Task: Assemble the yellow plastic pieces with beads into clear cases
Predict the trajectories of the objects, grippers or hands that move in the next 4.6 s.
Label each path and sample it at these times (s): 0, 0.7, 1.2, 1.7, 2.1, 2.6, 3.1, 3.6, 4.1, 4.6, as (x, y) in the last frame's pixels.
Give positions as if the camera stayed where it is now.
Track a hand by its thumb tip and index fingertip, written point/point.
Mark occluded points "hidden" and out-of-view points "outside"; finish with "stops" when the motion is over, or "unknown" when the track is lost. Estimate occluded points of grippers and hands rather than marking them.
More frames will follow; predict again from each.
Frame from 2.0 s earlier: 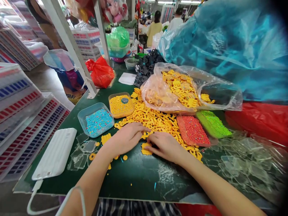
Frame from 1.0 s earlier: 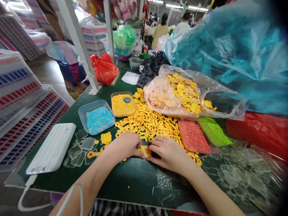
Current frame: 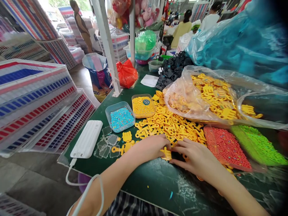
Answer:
left hand: (164, 156)/(169, 152) (164, 153)/(170, 150) (130, 115)/(130, 116) (136, 122)/(133, 123) (136, 124)/(131, 123) (133, 114)/(131, 116) (168, 148)/(163, 148) (166, 149)/(161, 148) (167, 148)/(163, 150) (166, 136)/(161, 138)
right hand: (171, 159)/(170, 152) (170, 157)/(170, 153) (169, 160)/(170, 158) (168, 159)/(170, 159) (168, 160)/(171, 159) (168, 160)/(169, 157) (165, 157)/(169, 153) (163, 155)/(168, 152) stops

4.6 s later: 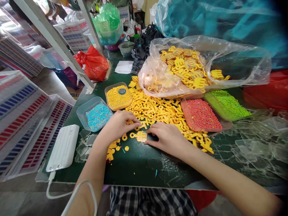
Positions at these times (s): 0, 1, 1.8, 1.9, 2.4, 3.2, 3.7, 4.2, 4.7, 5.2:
left hand: (142, 123)/(138, 126) (126, 104)/(123, 103) (136, 126)/(135, 127) (137, 132)/(137, 133) (144, 136)/(144, 136) (141, 132)/(141, 132) (125, 100)/(121, 101) (205, 111)/(203, 113) (200, 113)/(197, 115) (206, 105)/(203, 106)
right hand: (146, 140)/(148, 135) (144, 143)/(148, 139) (144, 146)/(145, 135) (145, 146)/(145, 135) (146, 142)/(149, 140) (146, 142)/(149, 141) (140, 154)/(152, 149) (147, 191)/(141, 179) (145, 180)/(136, 181) (150, 195)/(142, 193)

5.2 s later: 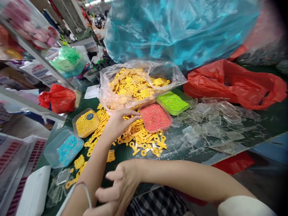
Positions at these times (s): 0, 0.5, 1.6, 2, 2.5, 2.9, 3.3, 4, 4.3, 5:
left hand: (140, 117)/(141, 117) (110, 157)/(114, 157) (115, 146)/(118, 145) (151, 122)/(149, 118) (108, 146)/(111, 137) (86, 168)/(92, 160) (94, 167)/(100, 161) (103, 168)/(108, 160) (103, 167)/(109, 159) (105, 171)/(107, 173)
right hand: (110, 213)/(106, 214) (118, 165)/(124, 164) (114, 148)/(123, 148) (186, 83)/(184, 86) (174, 101)/(177, 98) unknown

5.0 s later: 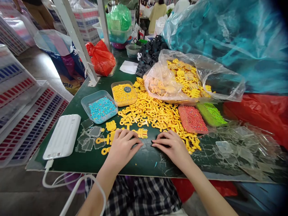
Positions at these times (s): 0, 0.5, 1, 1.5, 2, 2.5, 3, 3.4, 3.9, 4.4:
clear plastic case cover: (224, 148) (224, 148) (224, 148) (228, 146) (170, 134) (143, 132) (144, 132) (144, 133) stops
left hand: (142, 142)/(140, 144) (146, 136)/(143, 137) (143, 139)/(142, 136) (142, 139)/(142, 137) (173, 143)/(171, 125) (143, 139)/(142, 128) (146, 136)/(148, 127) (146, 140)/(145, 128) (144, 138)/(143, 128) (142, 134)/(141, 129)
right hand: (152, 143)/(150, 142) (157, 146)/(157, 147) (220, 102)/(222, 105) (222, 147)/(223, 148) (177, 133)/(173, 134) (150, 139)/(149, 130) (149, 138)/(147, 125) (148, 139)/(145, 128) (147, 137)/(143, 127) (146, 136)/(143, 129)

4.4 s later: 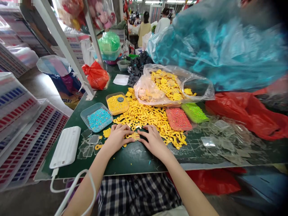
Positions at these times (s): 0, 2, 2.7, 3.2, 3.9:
left hand: (135, 137)/(135, 133) (115, 120)/(117, 118) (132, 123)/(128, 123) (123, 118)/(121, 122) (128, 124)/(127, 128)

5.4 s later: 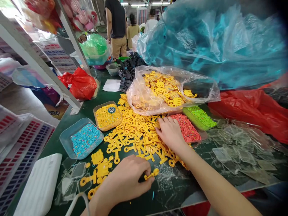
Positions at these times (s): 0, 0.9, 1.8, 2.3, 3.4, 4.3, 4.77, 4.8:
yellow slotted plastic piece with ring handle: (152, 174) (135, 159) (137, 158) (137, 153) (135, 155) (136, 156) (133, 158) (133, 158)
left hand: (150, 177)/(146, 179) (128, 141)/(124, 144) (128, 144)/(132, 141) (133, 156)/(135, 157) (132, 154)/(133, 148) (139, 152)/(133, 146) (80, 131)/(87, 129) (77, 130)/(84, 128)
right hand: (157, 126)/(158, 124) (131, 165)/(134, 162) (139, 169)/(137, 158) (138, 162)/(141, 152) (136, 155)/(137, 146) (140, 159)/(140, 153) (138, 161)/(137, 155) (138, 161)/(137, 155)

